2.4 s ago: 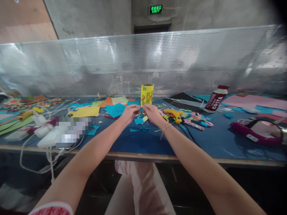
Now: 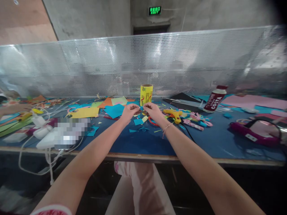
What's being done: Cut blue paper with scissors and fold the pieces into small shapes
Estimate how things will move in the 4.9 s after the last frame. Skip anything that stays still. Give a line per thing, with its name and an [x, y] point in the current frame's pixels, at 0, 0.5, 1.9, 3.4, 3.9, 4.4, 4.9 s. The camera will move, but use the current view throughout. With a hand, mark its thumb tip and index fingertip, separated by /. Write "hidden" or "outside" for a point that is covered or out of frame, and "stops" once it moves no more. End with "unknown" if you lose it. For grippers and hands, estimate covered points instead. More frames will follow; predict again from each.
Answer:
right hand: [143, 107]/[143, 109] [142, 107]/[143, 105] [142, 108]/[143, 106] [143, 110]/[143, 108] [142, 111]/[142, 111] [141, 108]/[141, 110] [139, 111]/[140, 110]

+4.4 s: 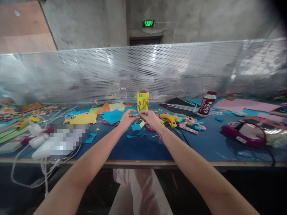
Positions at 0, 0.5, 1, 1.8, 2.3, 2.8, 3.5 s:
small blue paper square: [136, 127] [136, 127] [136, 127] [136, 127] [136, 127] [137, 120] [137, 116]
left hand: [140, 117]/[137, 112] [138, 118]/[137, 116] [139, 118]/[137, 119] unknown
right hand: [138, 114]/[138, 115] [136, 117]/[137, 116] [139, 120]/[137, 117] [145, 119]/[146, 120] [151, 124]/[152, 120] unknown

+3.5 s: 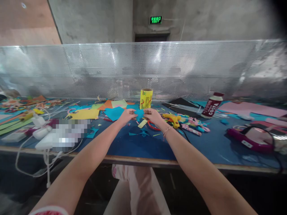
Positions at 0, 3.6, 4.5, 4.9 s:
small blue paper square: [139, 113] [133, 107] [140, 112] [137, 112]
left hand: [139, 116]/[137, 114] [134, 108]/[130, 109] [139, 115]/[137, 116] [137, 115]/[136, 116]
right hand: [143, 115]/[142, 112] [149, 119]/[151, 116] [139, 113]/[143, 113] [138, 113]/[141, 112]

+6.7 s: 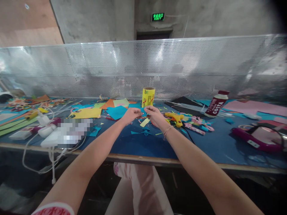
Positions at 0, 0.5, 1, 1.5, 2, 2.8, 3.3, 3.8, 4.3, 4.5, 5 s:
left hand: [145, 114]/[141, 116] [144, 114]/[140, 116] [143, 113]/[140, 110] [142, 111]/[138, 112] [143, 110]/[138, 113] [144, 113]/[139, 115] [143, 112]/[138, 114] [142, 109]/[141, 112] [141, 111]/[138, 114] [141, 110]/[138, 113] [142, 109]/[139, 112]
right hand: [144, 110]/[145, 110] [143, 110]/[144, 112] [143, 112]/[144, 112] [141, 114]/[144, 114] [141, 115]/[144, 114] [142, 110]/[145, 115] [144, 111]/[142, 111] [140, 114]/[139, 109] [139, 115]/[139, 111] [139, 115]/[139, 110] [141, 112]/[139, 109]

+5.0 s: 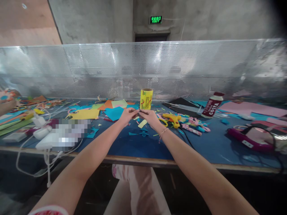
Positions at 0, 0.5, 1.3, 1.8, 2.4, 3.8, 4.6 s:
right hand: [139, 113]/[136, 110] [140, 112]/[138, 112] [140, 114]/[141, 112] [142, 114]/[142, 111] [140, 112]/[142, 111] stops

